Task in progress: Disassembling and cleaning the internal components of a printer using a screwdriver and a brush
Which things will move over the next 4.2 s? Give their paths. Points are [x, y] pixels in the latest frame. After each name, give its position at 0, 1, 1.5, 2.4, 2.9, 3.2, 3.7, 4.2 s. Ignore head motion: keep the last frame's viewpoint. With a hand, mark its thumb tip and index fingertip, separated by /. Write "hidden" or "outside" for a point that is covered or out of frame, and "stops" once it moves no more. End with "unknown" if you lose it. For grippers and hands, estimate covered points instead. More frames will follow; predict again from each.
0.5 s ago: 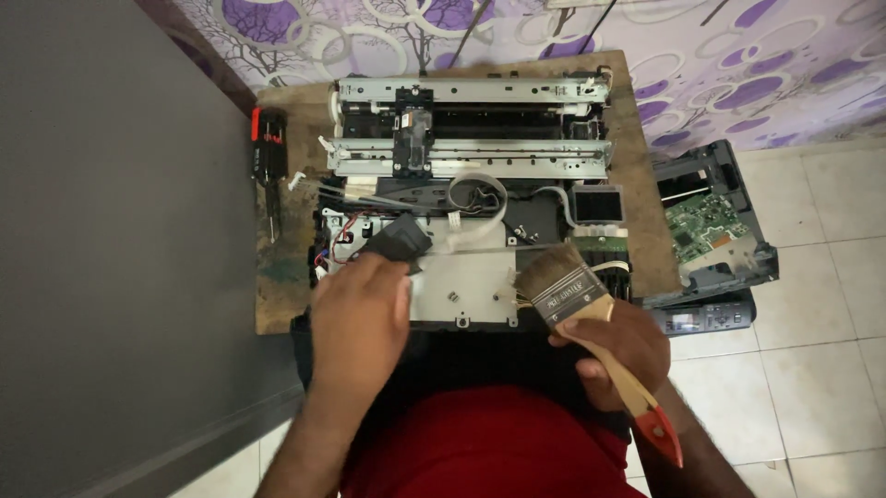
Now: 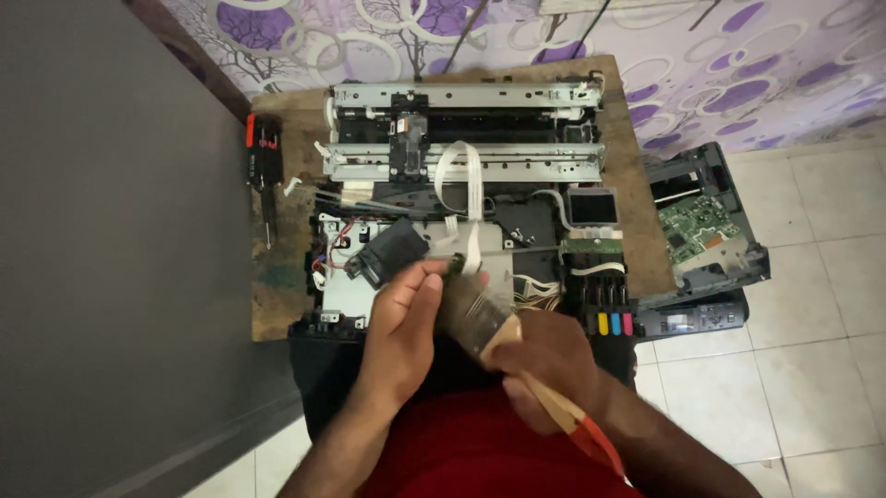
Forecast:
paintbrush with red-tipped wooden handle: [508, 346] [559, 314] [542, 333] [564, 321] [556, 344] [553, 355] [565, 327] [571, 304]
small green circuit board with ribbon cable: [455, 273] [473, 286] [470, 275] [474, 294] stops
left hand: [437, 274]/[465, 273] [466, 292]/[477, 269] [451, 292]/[462, 271] [460, 328]/[474, 288] [462, 322]/[485, 287] [463, 328]/[478, 292] [460, 323]/[469, 284] [462, 318]/[474, 279]
right hand: [510, 382]/[490, 362] [567, 334]/[540, 328] [574, 334]/[550, 321] [581, 362]/[561, 350] [547, 355]/[544, 360] [542, 374]/[536, 375] [546, 344]/[543, 341] [597, 347]/[565, 338]

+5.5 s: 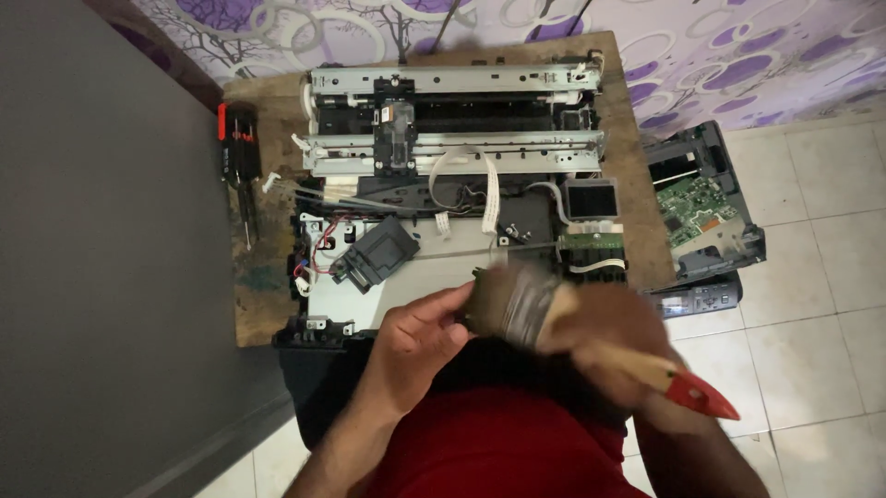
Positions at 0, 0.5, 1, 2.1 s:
paintbrush with red-tipped wooden handle: [570, 326] [554, 361] [549, 364] [556, 353]
right hand: [553, 362]/[545, 351] [554, 386]/[563, 382] [538, 359]/[564, 347] [554, 363]/[542, 366]

